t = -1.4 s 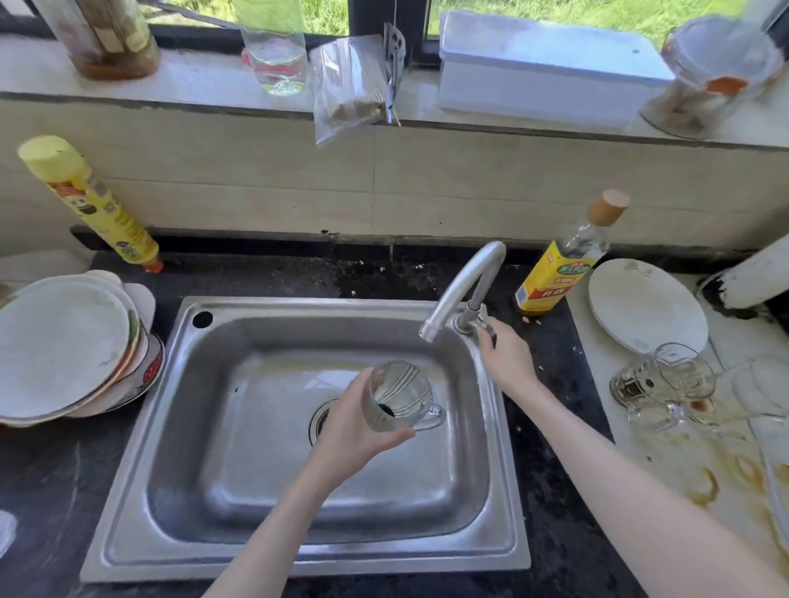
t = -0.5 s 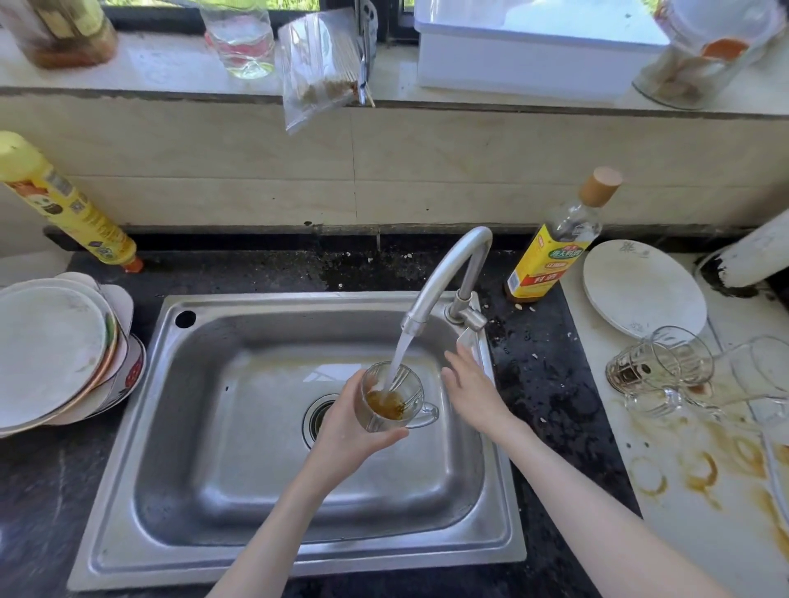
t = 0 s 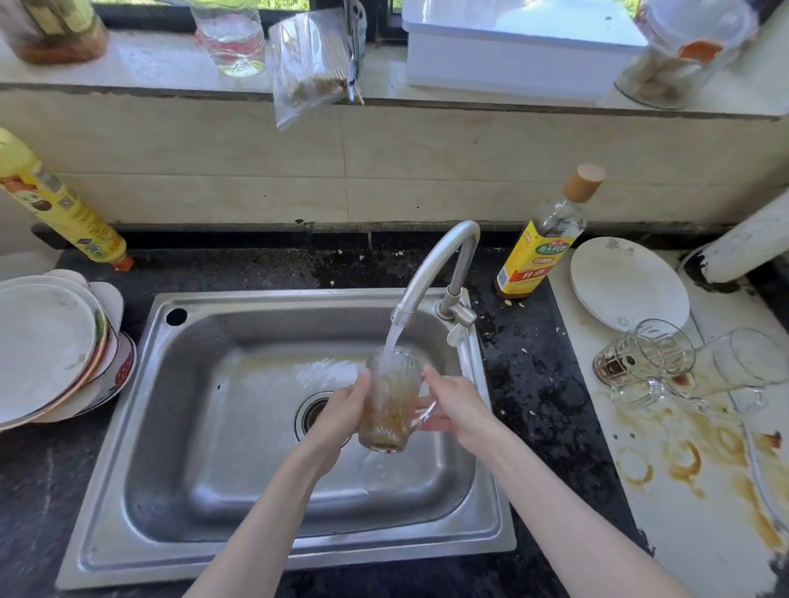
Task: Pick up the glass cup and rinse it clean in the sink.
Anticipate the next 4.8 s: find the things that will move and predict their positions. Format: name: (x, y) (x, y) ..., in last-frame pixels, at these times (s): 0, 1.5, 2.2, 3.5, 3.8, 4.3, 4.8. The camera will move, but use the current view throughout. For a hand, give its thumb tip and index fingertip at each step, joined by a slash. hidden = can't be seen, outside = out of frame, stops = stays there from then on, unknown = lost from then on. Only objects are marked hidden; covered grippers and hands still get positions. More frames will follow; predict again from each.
clear ribbed glass mug: (390, 401) (377, 389) (385, 393) (400, 374) (406, 372) (395, 364) (405, 366)
left hand: (371, 367)/(398, 390) (352, 349)/(357, 341) (348, 337)/(370, 338) (380, 419)/(407, 401) (382, 394)/(394, 385) (423, 380)/(432, 376) (419, 366)/(399, 393)
right hand: (421, 366)/(416, 383) (386, 369)/(401, 349) (403, 356)/(367, 363) (415, 343)/(394, 370) (406, 339)/(393, 353) (425, 342)/(390, 363) (416, 350)/(398, 363)

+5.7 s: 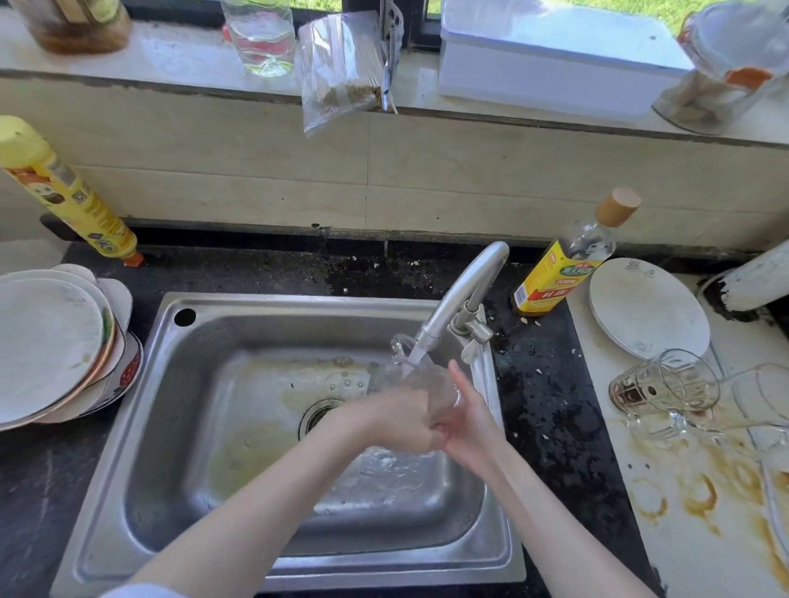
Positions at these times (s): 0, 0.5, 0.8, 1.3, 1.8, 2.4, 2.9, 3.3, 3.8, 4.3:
clear ribbed glass mug: (419, 386) (425, 380) (425, 395) (426, 396) (424, 394) (424, 378) (412, 400) (422, 392) (419, 395) (422, 404)
left hand: (446, 438)/(430, 428) (444, 392)/(434, 396) (407, 417)/(431, 401) (436, 431)/(450, 411) (451, 395)/(425, 419) (447, 398)/(441, 404) (417, 432)/(435, 419) (405, 427)/(421, 413) (442, 414)/(450, 420) (420, 436)/(435, 420)
right hand: (436, 360)/(404, 375) (443, 366)/(413, 371) (439, 353)/(413, 385) (438, 357)/(426, 404) (437, 373)/(405, 393) (444, 367)/(412, 376) (431, 377)/(409, 387) (439, 364)/(403, 381) (436, 368)/(416, 385) (425, 377)/(416, 401)

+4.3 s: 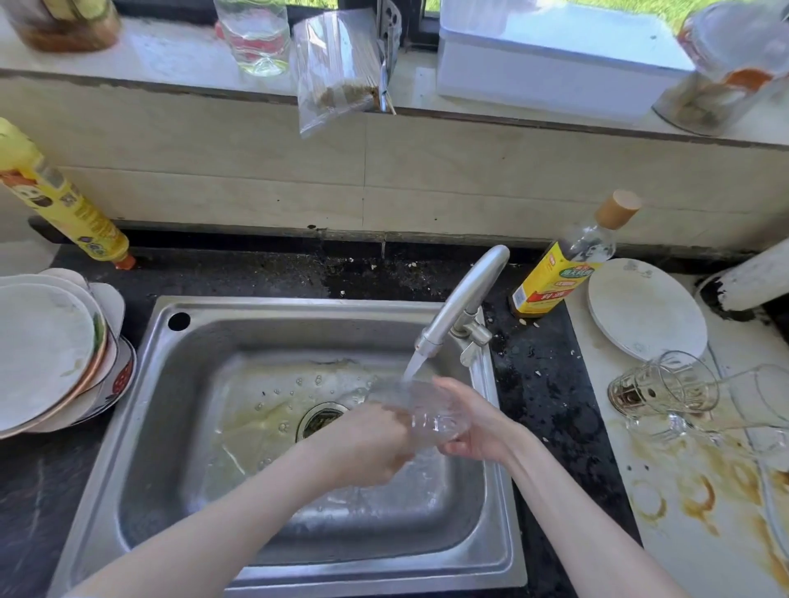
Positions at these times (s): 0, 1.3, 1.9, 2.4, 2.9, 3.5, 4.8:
clear ribbed glass mug: (422, 409) (418, 404) (421, 394) (414, 388) (413, 388) (414, 391) (423, 395)
left hand: (421, 443)/(436, 425) (418, 373)/(439, 392) (441, 409)/(453, 401) (404, 435)/(409, 435) (429, 423)/(420, 341) (434, 426)/(396, 324) (438, 422)/(397, 364)
right hand: (425, 381)/(416, 406) (446, 377)/(421, 377) (446, 376)/(413, 382) (423, 386)/(400, 394) (419, 381)/(404, 382) (463, 366)/(456, 362) (452, 377)/(424, 390)

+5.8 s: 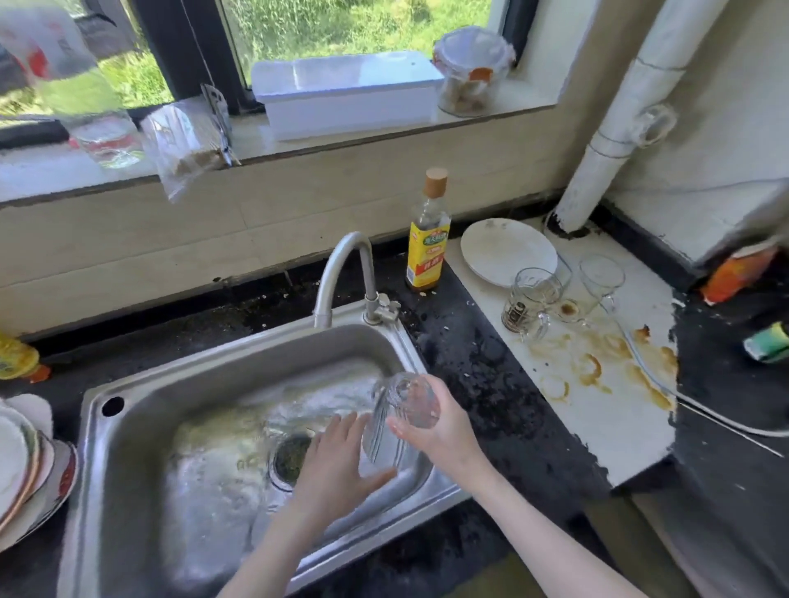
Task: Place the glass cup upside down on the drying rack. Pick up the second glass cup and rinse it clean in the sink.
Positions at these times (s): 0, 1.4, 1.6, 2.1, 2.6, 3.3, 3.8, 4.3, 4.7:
clear ribbed glass mug: (402, 419) hidden hidden hidden outside outside outside hidden hidden

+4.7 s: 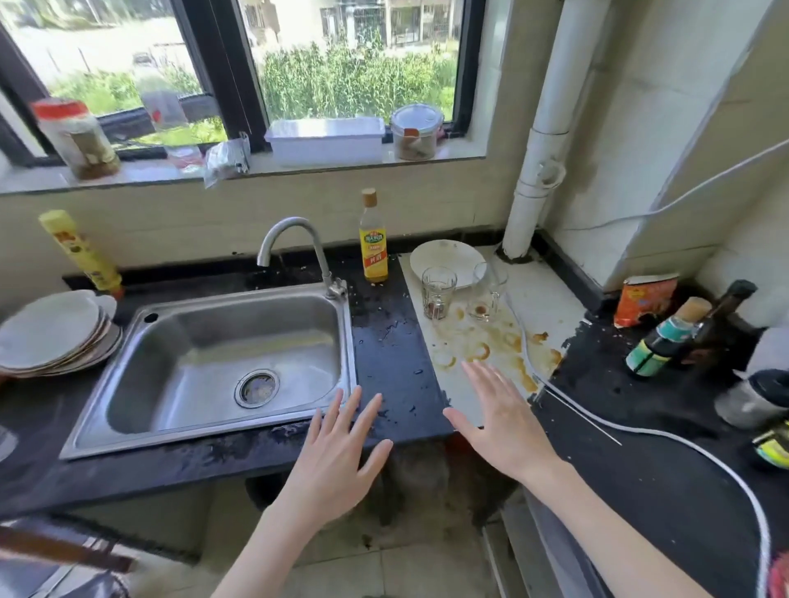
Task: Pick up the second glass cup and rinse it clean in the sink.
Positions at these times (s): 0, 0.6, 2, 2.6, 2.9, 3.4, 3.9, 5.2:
clear glass mug with square pattern: (438, 293) (438, 293) (267, 342) (276, 328) (281, 327) (284, 337) (293, 363) (278, 339)
left hand: (386, 447)/(380, 381) (364, 314)/(361, 302) (252, 331)/(242, 307) (277, 320)/(260, 296) (280, 318)/(264, 296) (284, 321)/(269, 304) (269, 309)/(287, 338) (278, 340)/(262, 313)
right hand: (443, 404)/(460, 350) (428, 302)/(444, 307) (270, 333)/(259, 338) (327, 289)/(329, 283) (330, 349)/(335, 324) (311, 311)/(316, 301) (299, 327)/(302, 329) (283, 318)/(279, 324)

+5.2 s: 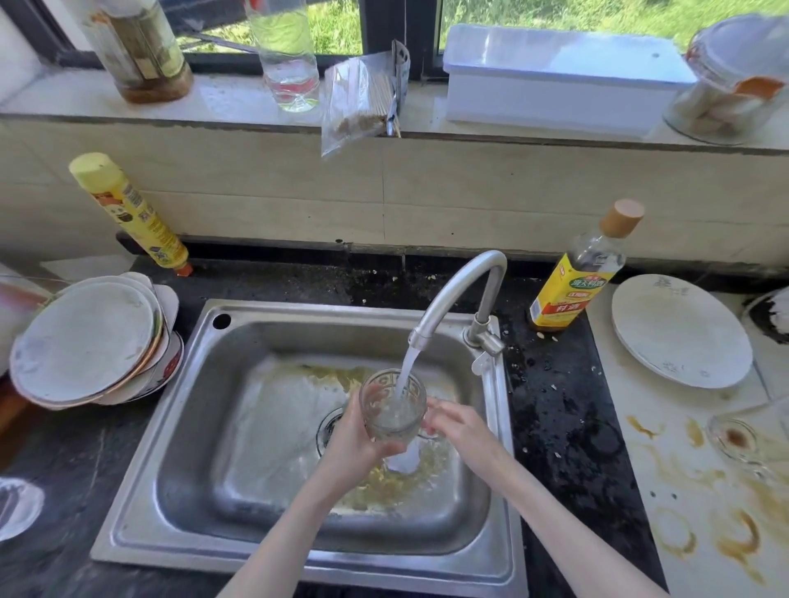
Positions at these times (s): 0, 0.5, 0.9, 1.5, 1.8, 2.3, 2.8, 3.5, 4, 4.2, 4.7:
clear glass mug with square pattern: (393, 407) (392, 404) (410, 399) (403, 404) (399, 414) (396, 418) (390, 408) (401, 406) (418, 407) (417, 410) (420, 403)
left hand: (410, 450)/(386, 388) (405, 447)/(383, 382) (402, 404)/(380, 372) (399, 396)/(380, 380) (374, 369)/(405, 391) (373, 353)/(401, 377) (375, 352)/(383, 361) (382, 370)/(364, 361) (382, 357)/(406, 360) (377, 357)/(414, 382) (372, 373)/(388, 373)
right hand: (423, 416)/(419, 434) (417, 413)/(408, 412) (438, 395)/(435, 415) (433, 393)/(413, 405) (429, 392)/(421, 410) (422, 384)/(404, 384) (400, 384)/(415, 358) (403, 385)/(419, 367) (431, 381)/(393, 385) (431, 382)/(397, 390) (428, 368)/(405, 376)

